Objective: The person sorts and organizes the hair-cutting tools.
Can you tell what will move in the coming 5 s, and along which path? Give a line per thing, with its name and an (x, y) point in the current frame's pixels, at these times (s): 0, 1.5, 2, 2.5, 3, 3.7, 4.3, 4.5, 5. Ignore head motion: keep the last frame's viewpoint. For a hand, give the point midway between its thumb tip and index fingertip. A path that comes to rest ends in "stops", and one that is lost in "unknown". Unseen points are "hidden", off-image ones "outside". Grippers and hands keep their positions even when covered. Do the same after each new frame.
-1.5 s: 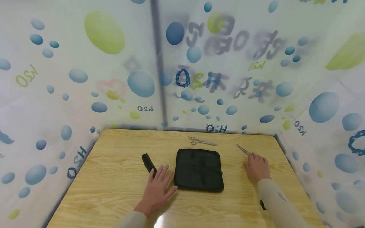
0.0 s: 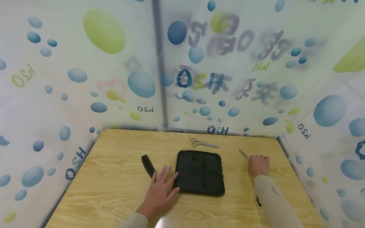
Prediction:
silver thinning scissors: (249, 160) (231, 160) (217, 162) (207, 164) (202, 164) (198, 165) (197, 166) (196, 167) (191, 167)
left hand: (175, 180) (183, 175) (191, 173) (201, 174) (201, 175) (196, 175) (194, 174) (193, 174) (187, 174)
right hand: (249, 164) (229, 162) (218, 163) (206, 167) (200, 167) (195, 167) (194, 168) (194, 168) (198, 168)

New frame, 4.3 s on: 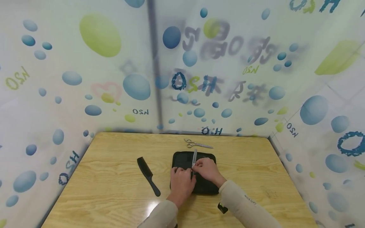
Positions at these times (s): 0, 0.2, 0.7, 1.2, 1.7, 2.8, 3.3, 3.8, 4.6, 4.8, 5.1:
silver thinning scissors: (193, 166) (192, 167) (187, 167) (179, 166) (172, 167) (170, 163) (172, 162) (173, 162) (176, 160) stops
left hand: (190, 174) (188, 174) (183, 174) (173, 172) (166, 172) (163, 166) (165, 165) (166, 164) (170, 163) stops
right hand: (190, 168) (190, 168) (194, 168) (202, 167) (212, 165) (211, 176) (211, 176) unknown

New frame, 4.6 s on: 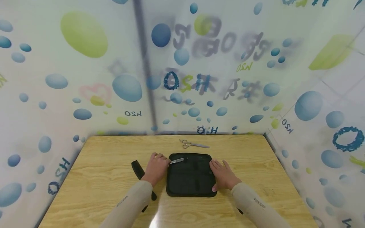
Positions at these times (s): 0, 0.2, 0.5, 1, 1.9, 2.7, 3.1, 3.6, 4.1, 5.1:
silver thinning scissors: (171, 162) (173, 162) (174, 161) (176, 160) (179, 159) stops
left hand: (166, 165) (167, 164) (168, 163) (170, 162) (173, 160) (168, 162) stops

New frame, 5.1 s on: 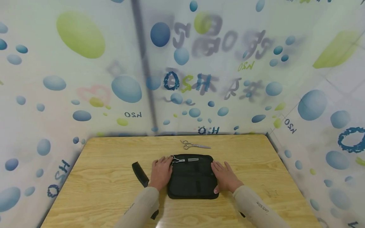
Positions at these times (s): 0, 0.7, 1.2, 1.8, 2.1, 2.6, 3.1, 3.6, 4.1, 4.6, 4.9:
silver thinning scissors: (182, 160) (185, 160) (187, 160) (188, 160) (188, 160) (189, 160) stops
left hand: (170, 161) (171, 161) (173, 162) (175, 162) (175, 162) (178, 163) (179, 162) stops

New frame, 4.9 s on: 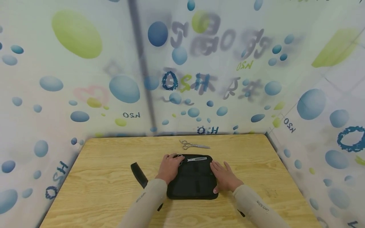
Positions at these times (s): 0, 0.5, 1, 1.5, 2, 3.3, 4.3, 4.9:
silver pointed cutting scissors: (194, 146) (194, 146) (194, 146) (194, 146) (194, 146) (194, 146) (194, 146) (183, 148)
left hand: (179, 160) (178, 161) (169, 164) (168, 165) (168, 166) (180, 155) (188, 150) (178, 150)

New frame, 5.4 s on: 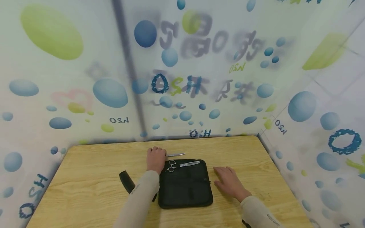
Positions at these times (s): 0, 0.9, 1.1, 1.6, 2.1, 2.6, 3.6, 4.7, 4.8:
silver pointed cutting scissors: (169, 156) (163, 158) (163, 158) (160, 160) (155, 151) (162, 153) (181, 169) (188, 178) (188, 179)
left hand: (162, 156) (157, 159) (156, 159) (152, 159) (150, 156) (161, 154) (179, 169) (186, 178) (186, 179)
right hand: (211, 175) (211, 175) (210, 175) (210, 176) (205, 176) (196, 175) (190, 174) (186, 185) (186, 186)

